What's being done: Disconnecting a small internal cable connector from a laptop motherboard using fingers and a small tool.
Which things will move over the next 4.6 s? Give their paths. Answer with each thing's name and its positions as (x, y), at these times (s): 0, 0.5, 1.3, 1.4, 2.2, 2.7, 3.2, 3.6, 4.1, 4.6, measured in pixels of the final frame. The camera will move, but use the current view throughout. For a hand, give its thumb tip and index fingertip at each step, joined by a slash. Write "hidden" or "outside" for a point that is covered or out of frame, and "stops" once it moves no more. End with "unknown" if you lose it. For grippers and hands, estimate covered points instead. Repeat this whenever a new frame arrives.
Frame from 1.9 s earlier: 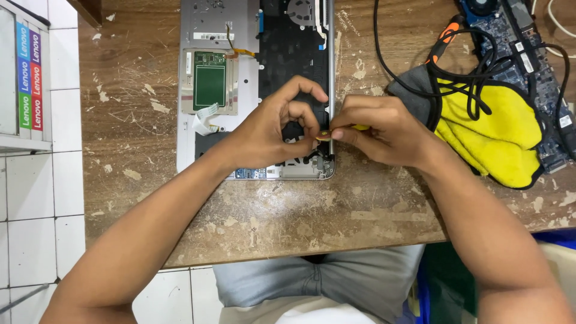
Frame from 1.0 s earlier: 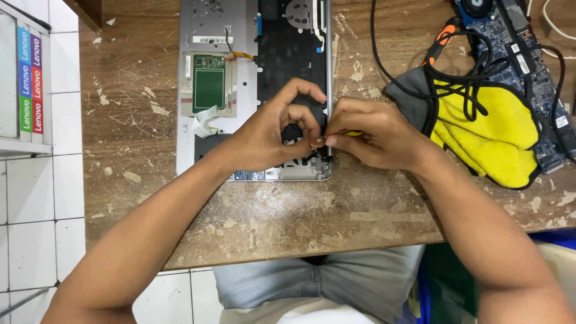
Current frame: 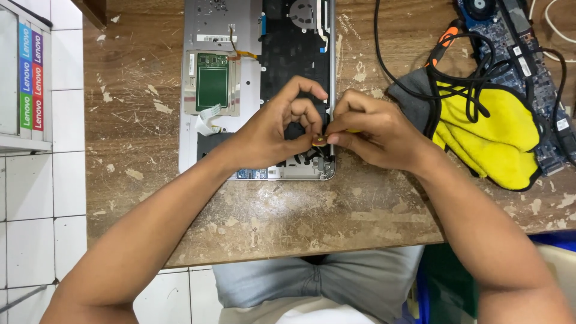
yellow toothbrush: (356, 131) (354, 125) (358, 121) (357, 120) (357, 119) (362, 112) (357, 125) (364, 115) (362, 128) (357, 132)
right hand: (327, 132)/(326, 136) (325, 134)/(327, 134) (330, 130)/(332, 131) (328, 127)/(330, 129) (330, 131)/(330, 131) (336, 123)/(336, 123) (327, 138)/(328, 135) (330, 125)/(334, 124) (329, 131)/(331, 135) (325, 135)/(329, 138)

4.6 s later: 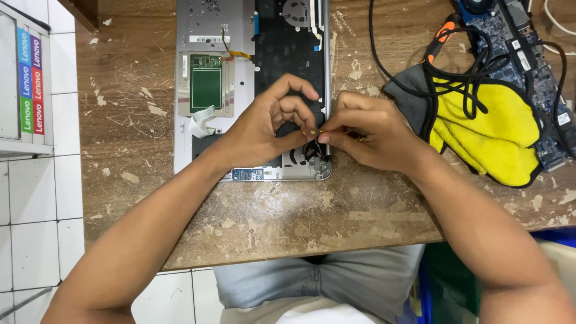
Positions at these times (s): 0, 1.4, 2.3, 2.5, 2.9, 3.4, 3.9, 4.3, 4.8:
yellow toothbrush: (352, 131) (358, 142) (356, 143) (355, 140) (349, 129) stops
left hand: (312, 138)/(319, 95) (317, 141)/(323, 110) (318, 141)/(320, 110) (318, 139)/(320, 108) (318, 140)/(312, 101) (315, 138)/(312, 97) (315, 138)/(310, 99) stops
right hand: (319, 135)/(324, 137) (337, 117)/(345, 129) (332, 124)/(336, 133) (334, 126)/(334, 129) (325, 133)/(330, 124) stops

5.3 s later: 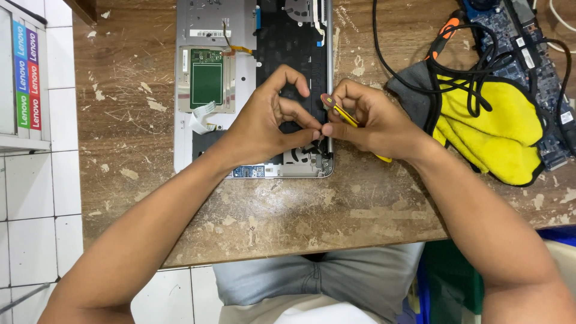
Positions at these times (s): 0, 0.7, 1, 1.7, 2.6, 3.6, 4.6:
yellow toothbrush: (356, 125) (357, 124) (362, 124) (355, 138) (360, 124) (348, 149) (349, 146)
left hand: (318, 138)/(311, 97) (316, 138)/(311, 98) (313, 134)/(308, 94) (312, 132)/(308, 92) (313, 130)/(306, 92) (310, 124)/(299, 91) (309, 123)/(296, 88)
right hand: (323, 130)/(333, 115) (323, 131)/(334, 112) (348, 96)/(344, 108) (329, 126)/(328, 135) (338, 109)/(340, 116) (326, 121)/(324, 135) (327, 118)/(323, 131)

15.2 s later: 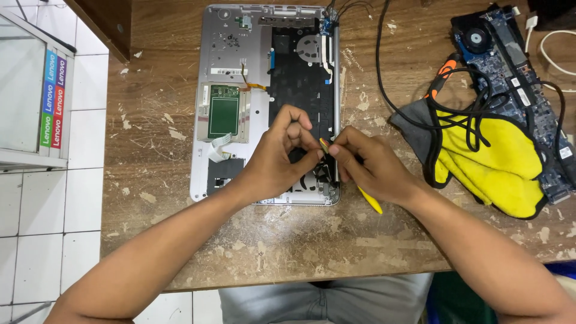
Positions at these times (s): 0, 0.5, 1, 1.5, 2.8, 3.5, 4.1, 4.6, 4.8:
yellow toothbrush: (351, 176) (351, 178) (350, 178) (367, 162) (376, 157) (385, 152) stops
thin black cable with connector: (325, 162) (325, 162) (324, 164) (324, 164) (331, 171) (338, 168) (335, 168) (339, 170) (340, 170)
left hand: (320, 153)/(312, 129) (320, 154)/(312, 130) (322, 157)/(314, 133) (319, 154)/(314, 132) (327, 176)/(331, 150) (333, 182)/(324, 170) (337, 186)/(327, 176) (332, 182)/(322, 178) (333, 183)/(324, 178)
right hand: (334, 149)/(334, 160) (332, 154)/(330, 161) (331, 156)/(332, 165) (352, 133)/(354, 145) (333, 166)/(338, 161) (346, 168)/(345, 162) (344, 167)/(344, 163) (347, 171)/(346, 166) (349, 171)/(345, 165)

